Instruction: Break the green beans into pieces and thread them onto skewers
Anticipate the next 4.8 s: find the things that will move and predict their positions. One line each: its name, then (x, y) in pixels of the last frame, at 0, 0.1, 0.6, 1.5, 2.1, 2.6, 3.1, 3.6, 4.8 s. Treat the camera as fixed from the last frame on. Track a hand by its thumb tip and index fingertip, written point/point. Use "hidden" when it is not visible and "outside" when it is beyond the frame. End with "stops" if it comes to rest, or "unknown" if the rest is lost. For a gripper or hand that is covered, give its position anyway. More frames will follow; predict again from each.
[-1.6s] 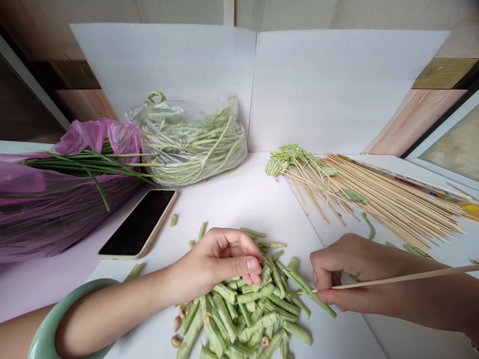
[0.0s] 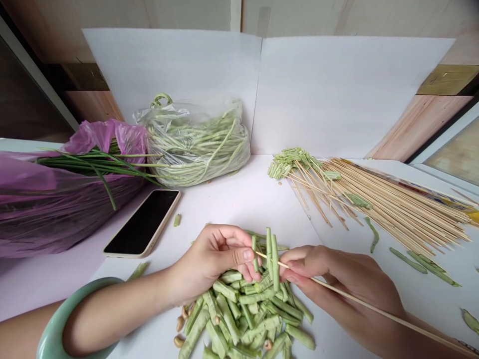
bamboo skewer with green bean pieces: (352, 298) (352, 300) (339, 307) (340, 299) (341, 294) (347, 287) (346, 287) (341, 291) (334, 295)
thin short green bean piece: (254, 252) (255, 256) (257, 259) (259, 259) (257, 253) (255, 247) (251, 242) (249, 244) (254, 240)
left hand: (267, 252)/(258, 260) (267, 257)/(259, 262) (270, 261)/(263, 270) (268, 270)/(265, 270) (267, 256)/(266, 262) (258, 249)/(262, 236) (257, 246)/(258, 235) (258, 244)/(252, 240) (261, 248)/(254, 243)
right hand: (291, 275)/(299, 287) (291, 278)/(301, 290) (290, 284)/(302, 304) unknown

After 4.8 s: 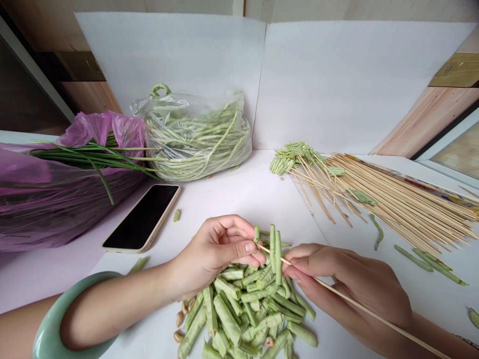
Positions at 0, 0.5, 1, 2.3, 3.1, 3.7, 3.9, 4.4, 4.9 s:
bamboo skewer with green bean pieces: (344, 296) (339, 304) (330, 309) (345, 304) (338, 296) (332, 306) (328, 308) (330, 311) (331, 298)
thin short green bean piece: (257, 236) (255, 242) (255, 246) (254, 246) (256, 242) (257, 248) (258, 249) (261, 256) (261, 244)
left hand: (265, 245)/(257, 240) (265, 252)/(253, 245) (264, 256)/(252, 250) (268, 261)/(256, 260) (264, 248)/(259, 246) (266, 253)/(260, 252) (265, 254)/(260, 255) (270, 259)/(264, 261) (267, 261)/(263, 253)
right hand: (297, 272)/(299, 286) (296, 273)/(302, 298) (296, 282)/(301, 307) (288, 279)/(301, 302) (289, 270)/(301, 290) (290, 279)/(301, 302) (291, 280)/(294, 302) (291, 280)/(288, 303) (286, 277)/(292, 293)

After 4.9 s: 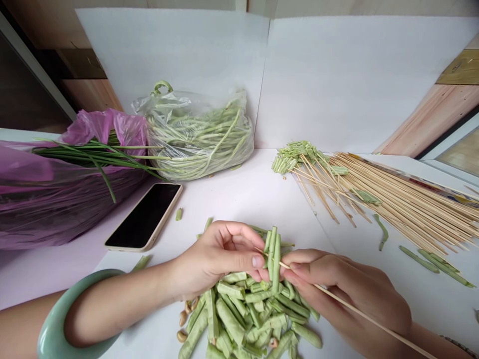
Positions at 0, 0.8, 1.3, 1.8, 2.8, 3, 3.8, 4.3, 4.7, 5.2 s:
bamboo skewer with green bean pieces: (341, 301) (368, 254) (368, 271) (370, 277) (335, 276) (327, 278) (306, 281) (325, 277) (382, 284) (364, 293)
thin short green bean piece: (267, 244) (263, 238) (256, 244) (255, 237) (253, 211) stops
pale green bean piece: hidden hidden hidden hidden (258, 238) (258, 238) (263, 239) (263, 239) (247, 216) (253, 233)
left hand: (273, 261)/(269, 253) (271, 258)/(263, 251) (275, 260)/(265, 263) (273, 246)/(275, 253) (241, 231)/(251, 217) (240, 238)/(259, 225) (243, 242)/(263, 238) (260, 245)/(270, 239) (250, 224)/(252, 228) (263, 236)/(254, 241)
right hand: (292, 278)/(300, 295) (326, 238)/(332, 248) (315, 237)/(291, 243) (308, 244)/(294, 260) (293, 248)/(303, 255) (286, 242)/(293, 249) (283, 243)/(286, 252) (283, 244)/(297, 260) (346, 253)/(304, 258) (334, 279)/(302, 275)

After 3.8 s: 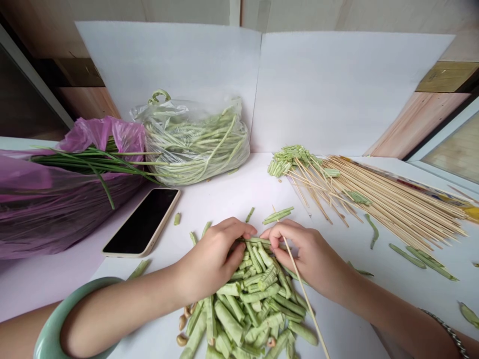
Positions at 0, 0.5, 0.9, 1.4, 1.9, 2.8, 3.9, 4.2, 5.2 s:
bamboo skewer with green bean pieces: (299, 279) (315, 274) (360, 276) (344, 283) (345, 287) (338, 295) (340, 226) (340, 230) (340, 225)
pale green bean piece: (259, 240) (258, 241) (243, 219) (249, 235) (252, 239) (253, 251) (239, 229) (239, 227) (245, 223)
left hand: (240, 244)/(259, 239) (256, 246)/(265, 240) (246, 226)/(247, 230) (257, 238)/(249, 242) (262, 242)/(252, 243) (263, 258)/(254, 256) (251, 233)/(240, 235) (252, 232)/(242, 235) (249, 224)/(246, 232)
right hand: (278, 244)/(281, 253) (277, 245)/(290, 259) (329, 249)/(295, 257) (319, 273)/(293, 271) (312, 276)/(290, 280) (305, 291)/(287, 299) (321, 225)/(325, 241) (320, 228)/(320, 241) (325, 220)/(322, 234)

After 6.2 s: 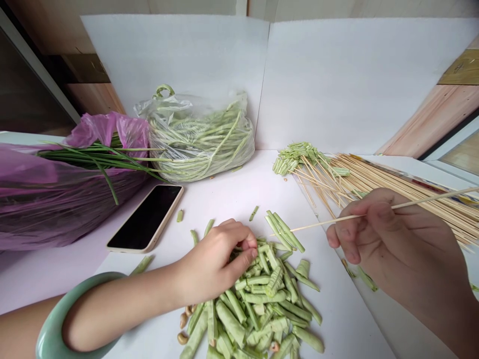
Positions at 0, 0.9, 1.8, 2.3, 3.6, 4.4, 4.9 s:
bamboo skewer with green bean pieces: (367, 212) (353, 242) (355, 245) (354, 244) (365, 241) (330, 202) (325, 219)
pale green bean piece: (277, 231) (252, 218) (251, 220) (251, 219) (251, 227) (236, 214) (239, 219)
pale green bean piece: (253, 247) (242, 219) (243, 218) (244, 218) (246, 227) (231, 214) (234, 218)
left hand: (253, 249)/(254, 258) (248, 215)/(245, 227) (255, 222)/(246, 227) (255, 222)/(247, 227) (261, 235)/(250, 239) (246, 217)/(247, 236) (253, 225)/(252, 241)
right hand: (368, 201)/(358, 220) (340, 230)/(328, 242) (333, 234)/(326, 251) (337, 237)/(328, 250) (336, 230)/(337, 251) (371, 175)/(358, 174) unknown

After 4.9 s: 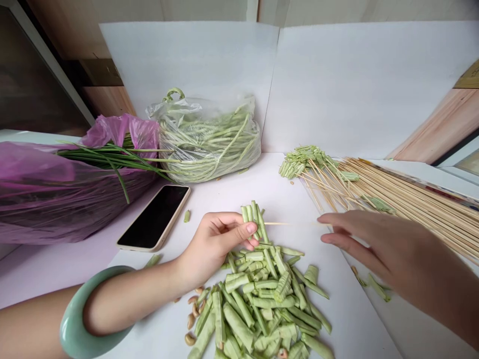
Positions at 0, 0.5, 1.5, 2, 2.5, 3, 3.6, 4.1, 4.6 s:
bamboo skewer with green bean pieces: (341, 224) (347, 249) (342, 250) (344, 254) (345, 263) (348, 272) (330, 268) (322, 278) (315, 281)
pale green bean piece: (250, 221) (257, 234) (256, 230) (256, 232) (259, 236) (260, 234) (253, 230) (249, 234) (255, 244)
pale green bean piece: (245, 220) (251, 233) (251, 229) (252, 231) (254, 235) (256, 233) (249, 226) (244, 232) (250, 241)
left hand: (265, 228)/(263, 244) (273, 242)/(269, 258) (267, 236)/(252, 238) (267, 236)/(253, 240) (272, 243)/(256, 245) (270, 241)/(254, 240) (263, 219)/(263, 256) (260, 217)/(268, 253) (266, 226)/(283, 267)

